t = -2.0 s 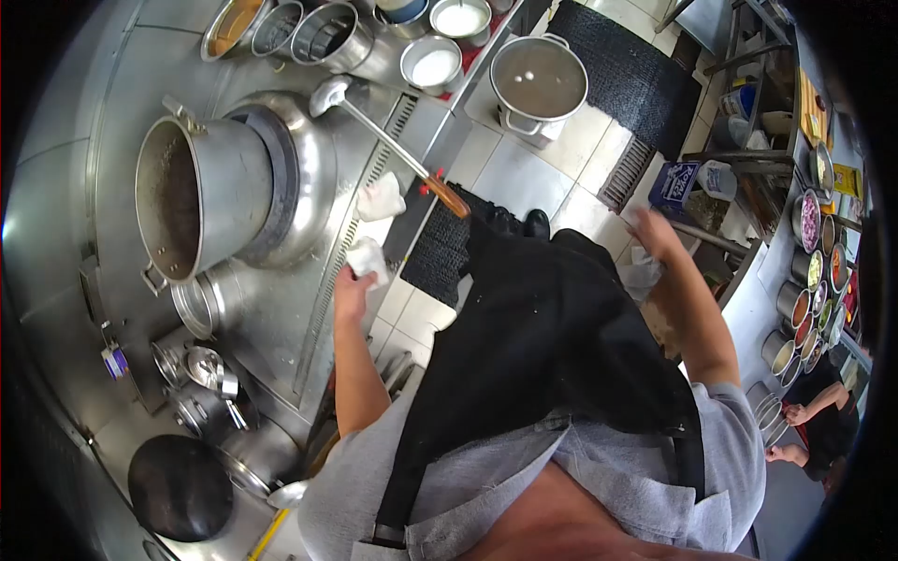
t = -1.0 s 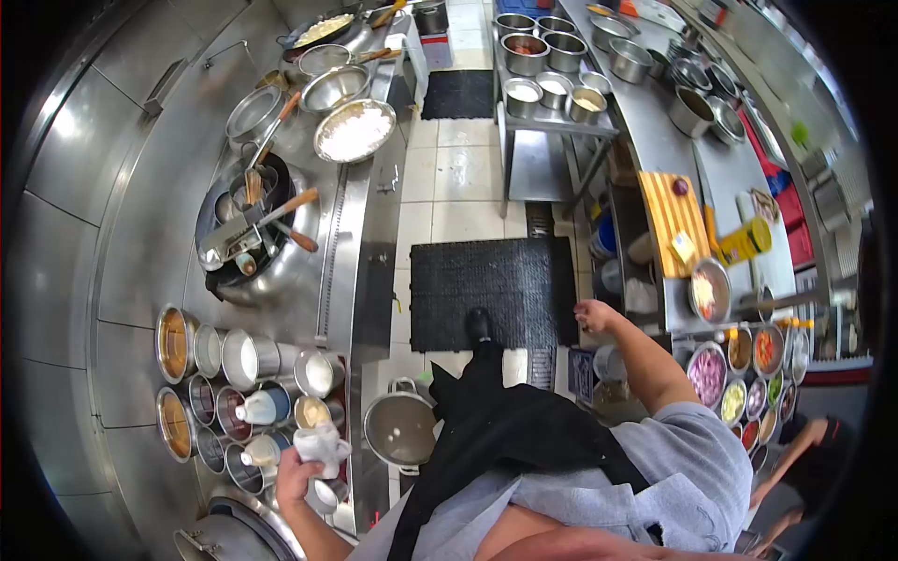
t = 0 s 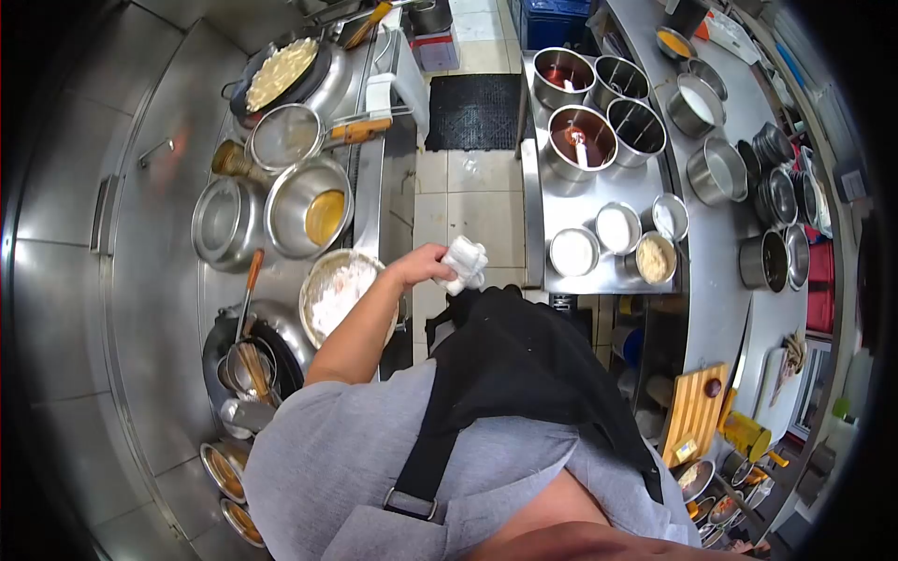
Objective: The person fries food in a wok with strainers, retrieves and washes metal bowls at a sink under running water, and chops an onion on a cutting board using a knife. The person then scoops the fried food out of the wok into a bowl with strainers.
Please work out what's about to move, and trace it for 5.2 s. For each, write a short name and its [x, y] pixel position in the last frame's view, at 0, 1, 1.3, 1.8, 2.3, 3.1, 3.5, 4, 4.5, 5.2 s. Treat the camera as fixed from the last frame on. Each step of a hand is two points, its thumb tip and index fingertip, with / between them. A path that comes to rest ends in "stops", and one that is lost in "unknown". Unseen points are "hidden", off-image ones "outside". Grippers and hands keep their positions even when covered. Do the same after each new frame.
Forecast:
white cloth: [464, 264] [374, 80] [371, 78] outside outside [365, 42] [366, 69] stops
fine mesh strainer with metal handle: [288, 137] [288, 137] [288, 137] [288, 137] [288, 137] [288, 137] [283, 139] [347, 106] [254, 46] [264, 50]
wire spider strainer with wooden handle: [337, 136] [337, 136] [337, 136] [337, 136] [337, 136] [337, 136] [337, 136] [357, 121] [338, 106] [248, 82]
left hand: [452, 278]/[463, 268] [378, 73]/[379, 79] [369, 70]/[369, 81] outside/[384, 3] outside/[370, 2] [377, 78]/[362, 88] [388, 80]/[384, 92] [373, 96]/[373, 109] [335, 79]/[327, 93] [308, 49]/[280, 60]
right hand: [602, 399]/[599, 393] [606, 102]/[619, 111] [592, 16]/[602, 16] outside outside [372, 1]/[371, 8] [369, 77]/[368, 85] [346, 62]/[344, 70] outside/[314, 2] outside

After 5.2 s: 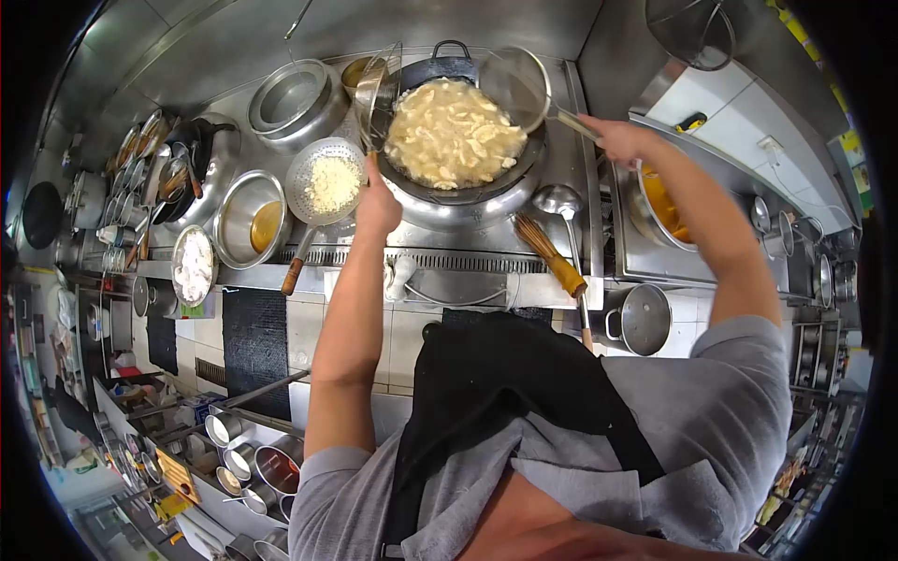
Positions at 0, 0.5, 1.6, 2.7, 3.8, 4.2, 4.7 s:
fine mesh strainer with metal handle: [515, 90] [464, 117] [492, 41] [318, 162] [417, 121] [436, 110] [439, 114]
wire spider strainer with wooden handle: [377, 101] [394, 108] [400, 103] [217, 139] [321, 73] [325, 92] [310, 106]
left hand: [385, 199]/[363, 158] [387, 197]/[371, 159] [404, 212]/[383, 176] [273, 250]/[237, 229] [335, 192]/[307, 157] [334, 212]/[308, 176] [320, 227]/[292, 191]
right hand: [602, 143]/[583, 115] [521, 190]/[513, 179] [558, 172]/[557, 139] [394, 257]/[376, 218] [475, 241]/[469, 196] [482, 216]/[476, 178] [468, 224]/[469, 186]

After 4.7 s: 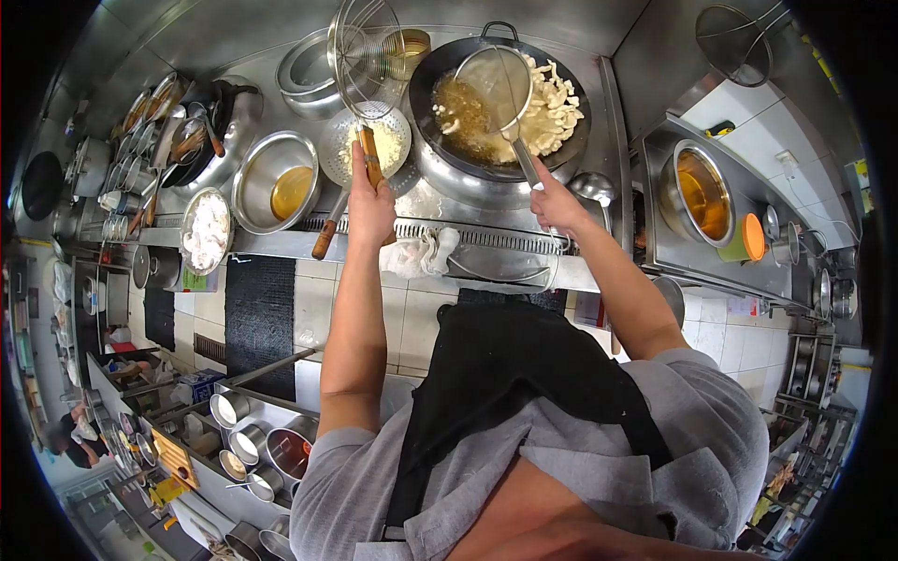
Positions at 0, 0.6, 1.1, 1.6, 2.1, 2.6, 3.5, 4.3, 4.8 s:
fine mesh strainer with metal handle: [494, 90] [377, 117] [544, 34] [575, 100] [540, 81] [567, 38] [511, 41] [505, 33] [568, 98]
wire spider strainer with wooden handle: [366, 63] [266, 71] [366, 33] [460, 80] [475, 56] [455, 58] [382, 44] [335, 54] [451, 61]
left hand: [379, 184]/[353, 143] [324, 189]/[281, 160] [384, 161]/[356, 120] [449, 155]/[445, 128] [441, 125]/[440, 78] [452, 158]/[430, 122] [389, 167]/[364, 124] [371, 181]/[335, 145] [441, 145]/[424, 105]
right hand: [531, 198]/[532, 161] [461, 209]/[444, 165] [604, 156]/[602, 113] [646, 161]/[633, 138] [583, 177]/[580, 152] [612, 183]/[614, 145] [563, 188]/[568, 145] [566, 152]/[560, 102] [641, 158]/[628, 131]

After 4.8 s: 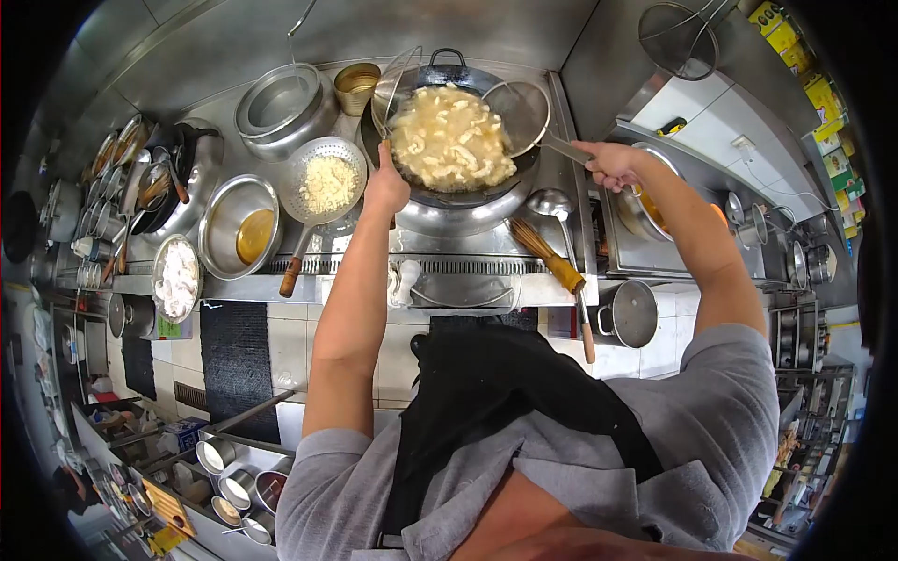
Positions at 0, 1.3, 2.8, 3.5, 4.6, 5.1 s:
fine mesh strainer with metal handle: [514, 119] [494, 60] [499, 54] [492, 56] [328, 169] [331, 173]
wire spider strainer with wooden handle: [397, 95] [368, 90] [396, 72] [368, 75] [313, 187] [311, 183]
left hand: [392, 180]/[373, 142] [368, 193]/[349, 157] [405, 172]/[380, 134] [357, 187]/[334, 144] [326, 269]/[319, 257] [321, 354]/[323, 353]
right hand: [590, 169]/[576, 144] [570, 180]/[566, 143] [558, 175]/[559, 137] [533, 181]/[535, 145] [358, 272]/[364, 245] [574, 328]/[589, 315]

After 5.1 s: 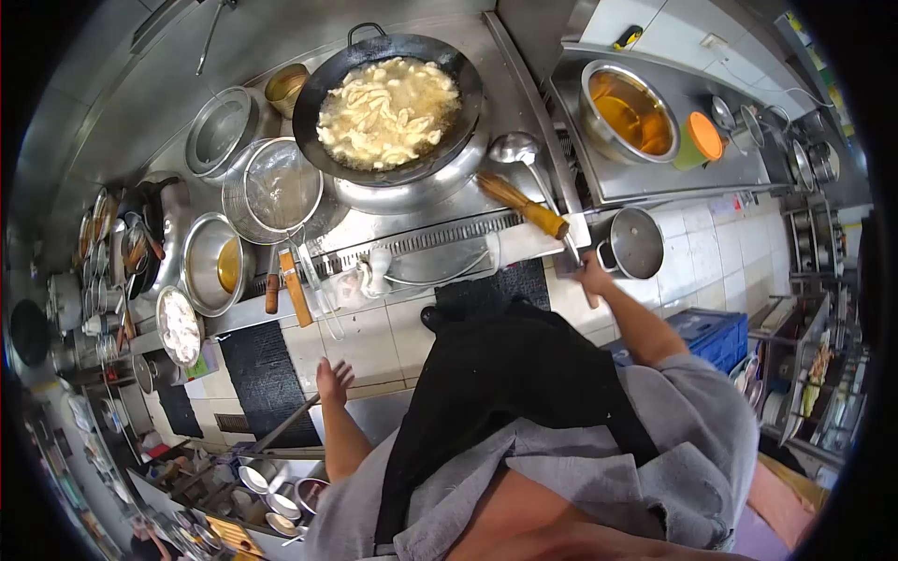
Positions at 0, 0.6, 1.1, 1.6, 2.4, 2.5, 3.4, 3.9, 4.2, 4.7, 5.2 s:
long steel ladle with wooden grip: [550, 203] [465, 136] [463, 97] [430, 134] [436, 116] [424, 112] [571, 192] [580, 226] [578, 224] hidden hidden
left hand: [320, 359]/[325, 357] [454, 362]/[444, 356] [424, 394]/[421, 388] [409, 366]/[409, 360] [401, 377]/[404, 371] [403, 372]/[406, 366] [515, 298]/[510, 262] [534, 285]/[524, 272] [634, 288]/[627, 280] [715, 259]/[704, 256] [775, 235]/[767, 230]
right hand: [569, 274]/[583, 257] [521, 208]/[505, 160] [547, 145]/[512, 107] [534, 182]/[488, 148] [481, 185]/[468, 142] [473, 168]/[453, 128] [609, 265]/[608, 227] [623, 315]/[625, 276] [716, 362]/[720, 347] [752, 368]/[750, 364] [732, 363]/[724, 363]

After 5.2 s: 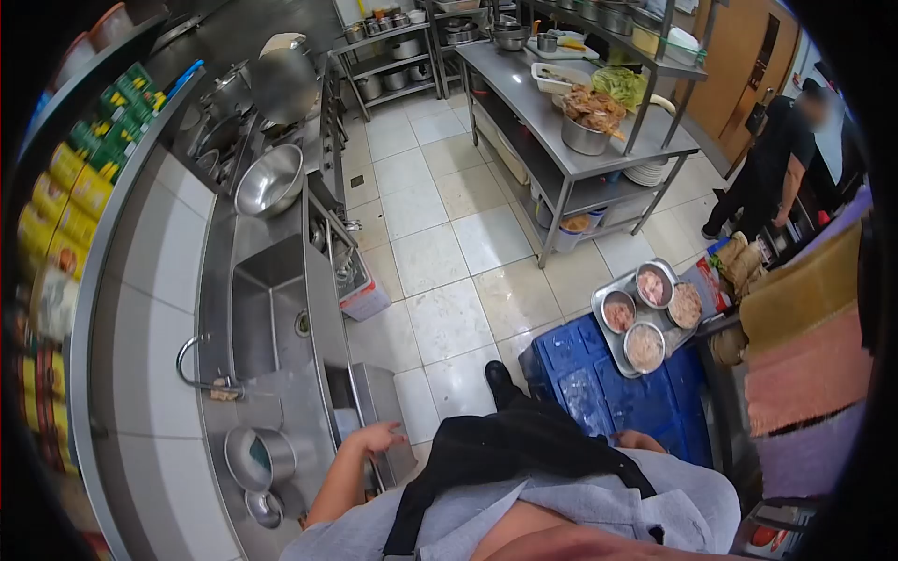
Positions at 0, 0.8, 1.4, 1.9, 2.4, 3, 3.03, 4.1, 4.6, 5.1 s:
steel colander bowl holding bagged meat: hidden hidden [458, 27] [458, 27] [458, 27] [460, 27] [461, 28] [462, 29] [481, 33] [482, 41]
left hand: [406, 445]/[399, 429] [374, 198]/[375, 196] [365, 111]/[367, 113] [376, 75]/[378, 78] [362, 75]/[364, 78] [386, 54]/[388, 56] [386, 54]/[389, 56] [436, 27]/[439, 27] [448, 30]/[446, 29] [448, 30]/[446, 31]
right hand: [613, 450]/[609, 441] [538, 220]/[542, 229] [472, 94]/[471, 95] [449, 62]/[453, 72] [435, 32]/[432, 37] [450, 24]/[450, 27] [451, 24]/[451, 27] [459, 25]/[460, 27] [479, 29]/[483, 32] [476, 38]/[478, 38]

